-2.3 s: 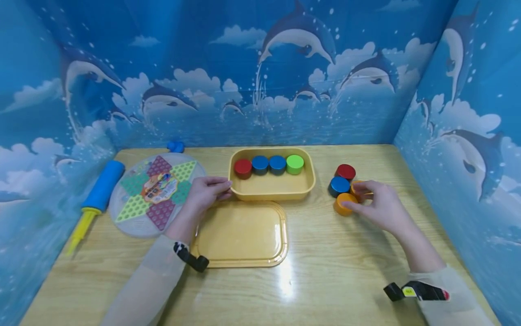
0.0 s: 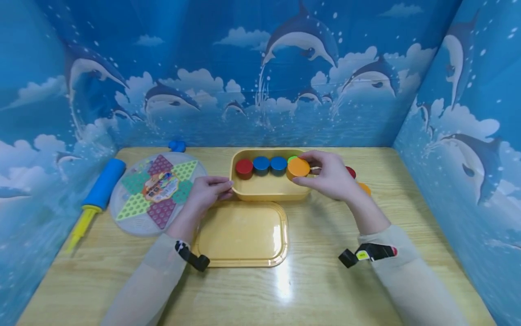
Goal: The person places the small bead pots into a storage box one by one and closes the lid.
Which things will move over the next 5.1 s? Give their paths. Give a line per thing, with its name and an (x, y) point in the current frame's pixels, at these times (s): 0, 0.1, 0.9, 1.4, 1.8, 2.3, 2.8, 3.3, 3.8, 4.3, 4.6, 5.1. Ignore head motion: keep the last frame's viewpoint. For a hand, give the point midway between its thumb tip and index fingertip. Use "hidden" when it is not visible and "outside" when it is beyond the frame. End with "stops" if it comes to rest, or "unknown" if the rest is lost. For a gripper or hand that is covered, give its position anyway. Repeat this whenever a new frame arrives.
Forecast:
orange-lidded bead pot: (298, 168) (293, 169) (264, 174) (252, 182) (247, 183) stops
right hand: (295, 170) (290, 170) (262, 174) (249, 181) (244, 182) (242, 183) (251, 179) (276, 173) (311, 168) (343, 174) (355, 181) (357, 191)

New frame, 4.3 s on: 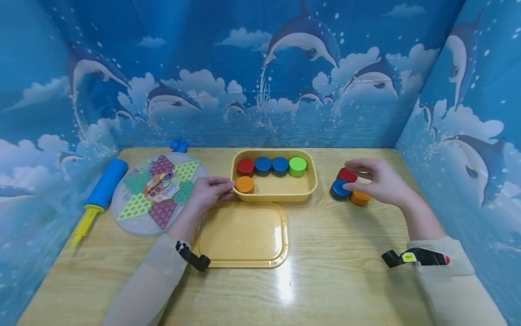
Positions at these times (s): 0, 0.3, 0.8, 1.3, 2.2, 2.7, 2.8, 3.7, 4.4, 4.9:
orange-lidded bead pot: (361, 197) (361, 197) (362, 193) (365, 191) (352, 176) (327, 171) (322, 170) (284, 172) (267, 182) (262, 184)
right hand: (344, 175) (357, 182) (359, 192) (362, 190) (348, 174) (323, 170) (318, 169) (279, 173) (263, 182) (262, 182)

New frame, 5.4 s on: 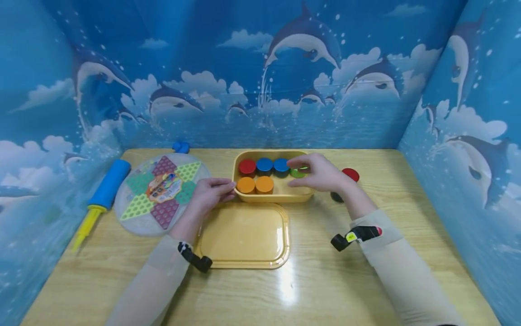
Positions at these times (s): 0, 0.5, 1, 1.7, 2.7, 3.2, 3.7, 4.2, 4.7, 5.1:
blue-lidded bead pot: (337, 196) (337, 196) (337, 196) (342, 190) (343, 181) (318, 169) (294, 169) (286, 176) (284, 182) (283, 185)
right hand: (287, 174) (331, 174) (351, 186) (344, 190) (341, 179) (315, 168) (293, 170) (284, 177) (281, 182) (281, 185)

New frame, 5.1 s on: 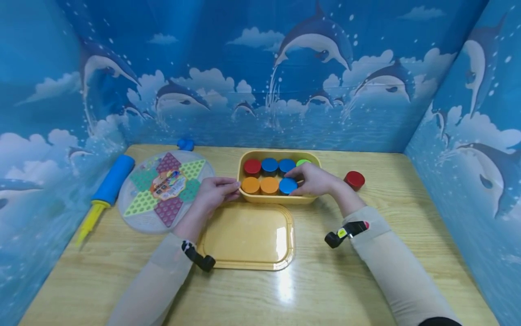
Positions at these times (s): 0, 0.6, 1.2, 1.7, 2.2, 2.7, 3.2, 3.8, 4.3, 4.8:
red-lidded bead pot: (354, 180) (354, 180) (354, 180) (354, 180) (354, 180) (356, 181) (356, 180) (353, 175) (337, 172) (318, 173)
right hand: (287, 186) (288, 185) (308, 177) (336, 169) (359, 170) (355, 179) (354, 180) (349, 173) (336, 170) (315, 173)

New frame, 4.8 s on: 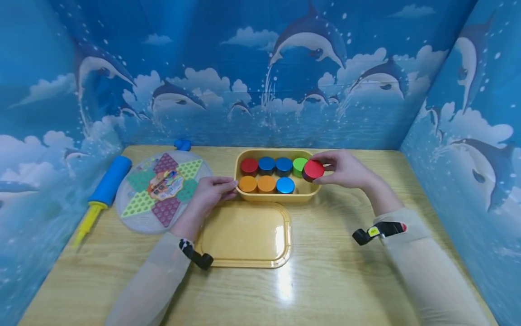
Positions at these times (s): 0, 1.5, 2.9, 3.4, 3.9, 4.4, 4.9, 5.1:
red-lidded bead pot: (313, 170) (302, 183) stops
left hand: (235, 181) (235, 181) (234, 180) (214, 177) (195, 202) (196, 218) (197, 222) (198, 227)
right hand: (312, 171) (300, 183) (304, 177) (318, 177) (320, 203) (296, 226) (293, 229) (291, 229)

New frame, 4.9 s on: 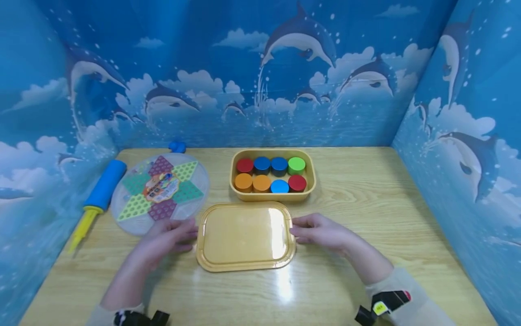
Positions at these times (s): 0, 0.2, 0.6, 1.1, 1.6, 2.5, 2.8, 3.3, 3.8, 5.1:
yellow storage box lid: (246, 236) (240, 240) (244, 239) (252, 216) (263, 182) (272, 149) (273, 149) (275, 148) (275, 159) (273, 170)
left hand: (194, 223) (195, 228) (200, 230) (204, 198) (213, 165) (213, 153) (213, 154) (224, 155) (229, 158) (240, 177)
right hand: (289, 226) (287, 226) (290, 224) (302, 209) (313, 175) (326, 138) (325, 137) (322, 144) (320, 157) (305, 177)

